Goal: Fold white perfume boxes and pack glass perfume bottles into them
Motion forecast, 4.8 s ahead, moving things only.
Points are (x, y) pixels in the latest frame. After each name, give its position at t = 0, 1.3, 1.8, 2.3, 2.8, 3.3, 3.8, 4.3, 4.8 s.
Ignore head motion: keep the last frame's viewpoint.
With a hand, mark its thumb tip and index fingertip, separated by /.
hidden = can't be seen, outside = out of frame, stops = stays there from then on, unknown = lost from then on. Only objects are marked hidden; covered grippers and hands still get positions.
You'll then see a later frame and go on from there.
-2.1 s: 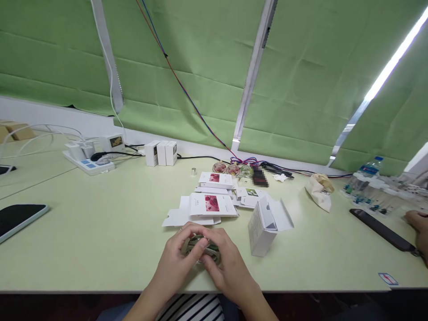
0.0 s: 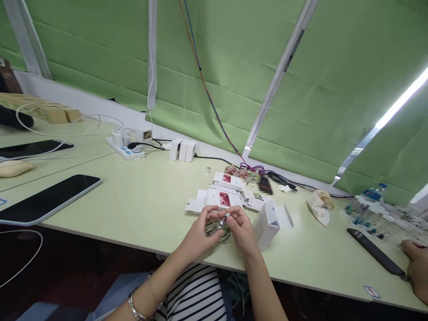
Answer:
silver perfume cap: (208, 170) (208, 170) (208, 170) (208, 170) (208, 170) (208, 170) (212, 183) (218, 206) (214, 211)
left hand: (222, 230)/(219, 209) (221, 231)/(218, 209) (221, 230)/(218, 209) (221, 231)/(218, 210) (220, 230)/(217, 208) (204, 205)/(202, 187) (216, 169)/(216, 166) (226, 207)/(224, 205) (221, 216)/(215, 202)
right hand: (228, 217)/(228, 214) (224, 224)/(220, 222) (225, 222)/(221, 222) (226, 222)/(221, 222) (226, 224)/(219, 220) (217, 239)/(219, 215) (214, 234)/(214, 221) (215, 233)/(215, 219) (218, 230)/(224, 207)

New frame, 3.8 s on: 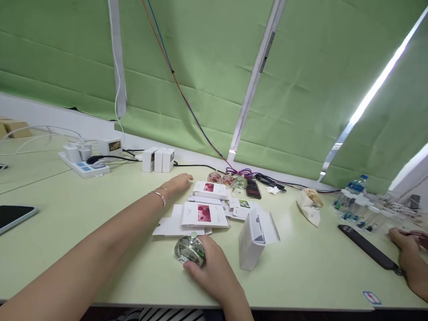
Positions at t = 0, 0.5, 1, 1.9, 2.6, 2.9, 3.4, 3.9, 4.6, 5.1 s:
round green glass perfume bottle: (190, 251) (192, 251) (193, 255) (294, 229) (246, 238) (248, 236) (240, 243) (239, 240) hidden hidden
silver perfume cap: (189, 199) (197, 228) (192, 234) (331, 248) (257, 232) (256, 229) (242, 238) (238, 236) hidden hidden
white perfume box with green flower picture: (252, 241) (252, 241) (252, 241) (253, 238) (239, 251) (242, 248) (234, 251) (235, 251) (228, 256) (227, 254)
left hand: (197, 179)/(197, 175) (199, 230)/(198, 227) (196, 241)/(189, 224) (257, 259)/(242, 206) (250, 263)/(225, 223) (249, 261)/(225, 219) (239, 259)/(220, 224) (237, 260)/(221, 223) (220, 263)/(220, 236) (217, 253)/(216, 231)
right hand: (190, 264)/(190, 246) (192, 263)/(191, 244) (194, 259)/(199, 229) (298, 224)/(347, 245) (252, 240)/(256, 225) (251, 248)/(257, 222) (248, 258)/(243, 231) (249, 259)/(240, 232) (250, 257)/(250, 228) (249, 249)/(243, 248)

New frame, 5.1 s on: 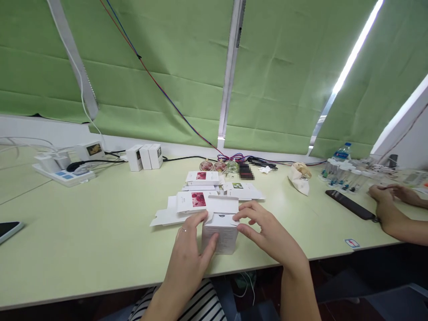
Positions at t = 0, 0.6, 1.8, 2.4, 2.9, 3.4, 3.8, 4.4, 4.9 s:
white perfume box with green flower picture: (221, 233) (221, 232) (220, 233) (214, 248) (201, 255) (161, 153) (166, 156) (172, 158) (160, 157)
left hand: (210, 233)/(206, 214) (210, 228)/(207, 219) (203, 221)/(211, 224) (202, 230)/(213, 233) (193, 258)/(194, 237) (158, 150)/(156, 141) (171, 150)/(168, 146) (181, 158)/(180, 156) (200, 182)/(203, 166)
right hand: (238, 224)/(233, 224) (228, 222)/(223, 225) (231, 223)/(221, 228) (229, 231)/(222, 239) (227, 258)/(215, 247) (232, 217)/(228, 218) (227, 218)/(221, 221) stops

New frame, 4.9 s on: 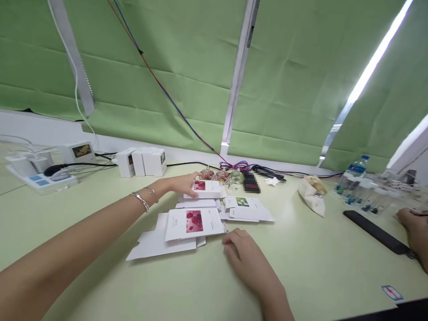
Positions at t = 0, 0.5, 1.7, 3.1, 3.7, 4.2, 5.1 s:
white perfume box with pink flower picture: (203, 188) (167, 308) (174, 302) (171, 304) (168, 307) (166, 309) (196, 304)
left hand: (199, 195)/(205, 175) outside/(164, 288) outside/(159, 267) outside/(157, 269) outside/(156, 270) outside/(155, 271) outside/(144, 265)
right hand: (231, 246)/(224, 249) (232, 249)/(225, 252) outside/(204, 268) outside/(209, 275) (217, 307)/(209, 285) (215, 309)/(205, 305) outside/(217, 261)

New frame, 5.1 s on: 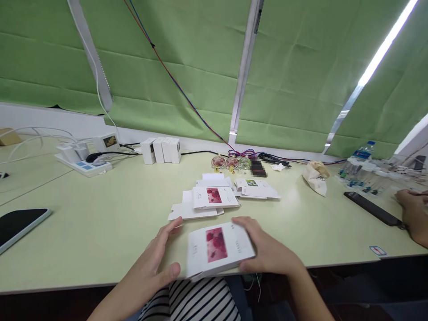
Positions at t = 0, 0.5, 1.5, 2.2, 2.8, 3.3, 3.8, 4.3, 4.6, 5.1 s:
white perfume box with pink flower picture: (219, 247) (270, 227) stops
plain white cardboard insert: (214, 179) (214, 179) (211, 180) (192, 253) (194, 254) (194, 254) (194, 257) (193, 257) (192, 257) (189, 259)
left hand: (180, 258)/(179, 222) (182, 257)/(184, 226) (202, 171)/(201, 171) (172, 243)/(172, 235) (180, 277)/(178, 232) (187, 280)/(179, 233) (178, 280)/(178, 231) (174, 279)/(178, 232) (178, 280)/(181, 234) (172, 283)/(179, 237)
right hand: (240, 275)/(233, 221) (282, 245)/(280, 210) (212, 252)/(208, 251) (208, 288)/(211, 222) (207, 286)/(209, 224) (208, 284)/(209, 226) (208, 289)/(208, 228) (208, 290)/(210, 224) (213, 289)/(212, 220) (212, 291)/(210, 226)

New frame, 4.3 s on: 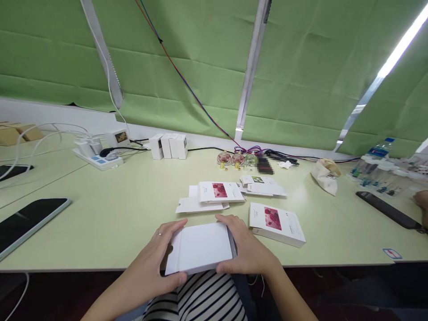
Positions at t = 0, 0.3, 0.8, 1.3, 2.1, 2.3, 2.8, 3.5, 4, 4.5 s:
white perfume box with pink flower picture: (276, 224) (276, 224) (276, 224) (276, 224) (276, 224) (276, 224) (276, 224) (276, 224) (276, 224) (267, 220)
left hand: (181, 268)/(184, 224) (185, 268)/(188, 226) (180, 272)/(185, 229) (187, 257)/(188, 234) (173, 247)/(172, 233) (179, 276)/(185, 228) (180, 270)/(190, 227) (188, 268)/(188, 222) stops
right hand: (214, 279)/(215, 218) (219, 279)/(218, 214) (217, 281)/(215, 219) (226, 241)/(221, 214) (215, 266)/(211, 237) (211, 274)/(212, 220) (214, 277)/(212, 219) (212, 278)/(213, 220) (215, 275)/(214, 220) (267, 236)/(269, 201)

